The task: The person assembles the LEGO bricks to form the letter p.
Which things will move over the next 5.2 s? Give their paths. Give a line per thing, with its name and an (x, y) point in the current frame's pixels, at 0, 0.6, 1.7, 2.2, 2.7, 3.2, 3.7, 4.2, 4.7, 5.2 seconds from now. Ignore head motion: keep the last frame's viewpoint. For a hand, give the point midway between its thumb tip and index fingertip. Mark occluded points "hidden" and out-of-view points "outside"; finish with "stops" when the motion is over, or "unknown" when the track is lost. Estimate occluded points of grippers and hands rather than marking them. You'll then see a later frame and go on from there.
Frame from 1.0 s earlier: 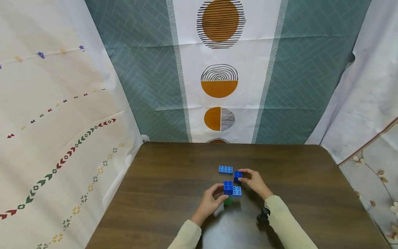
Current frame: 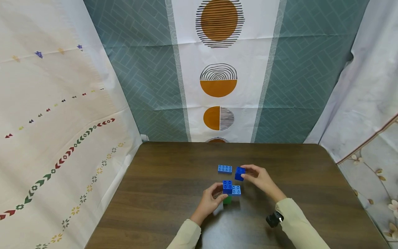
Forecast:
dark blue square brick: (240, 174) (242, 179) (242, 186) stops
right hand: (240, 172) (242, 178) (242, 185) (241, 186) (240, 186) (240, 186) (239, 177) (237, 169) (234, 168) (231, 169)

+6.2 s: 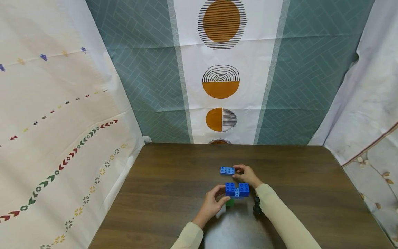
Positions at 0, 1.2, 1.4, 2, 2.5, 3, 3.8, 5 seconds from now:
light blue long brick: (228, 171) (230, 169) (230, 169) (232, 168) (233, 172) (234, 177) (235, 182) (235, 185)
right hand: (232, 172) (234, 170) (234, 170) (236, 170) (238, 173) (240, 177) (241, 183) (238, 185)

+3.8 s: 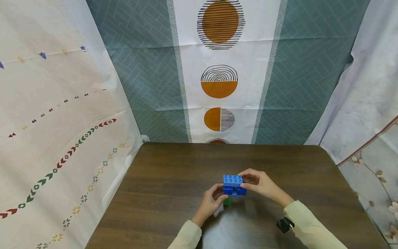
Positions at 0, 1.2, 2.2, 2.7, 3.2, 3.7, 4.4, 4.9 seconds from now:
right hand: (238, 181) (236, 183) (233, 183) (232, 184) (232, 183) (232, 184) (231, 184) (237, 178)

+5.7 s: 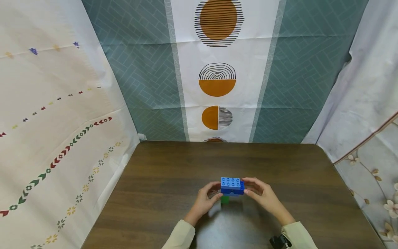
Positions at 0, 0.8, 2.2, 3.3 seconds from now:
dark blue square brick: (240, 189) (237, 182) (232, 178) (231, 179)
light blue long brick: (231, 183) (228, 174) (224, 170) (224, 172)
left hand: (221, 190) (219, 183) stops
right hand: (242, 186) (240, 177) (234, 177) (232, 180)

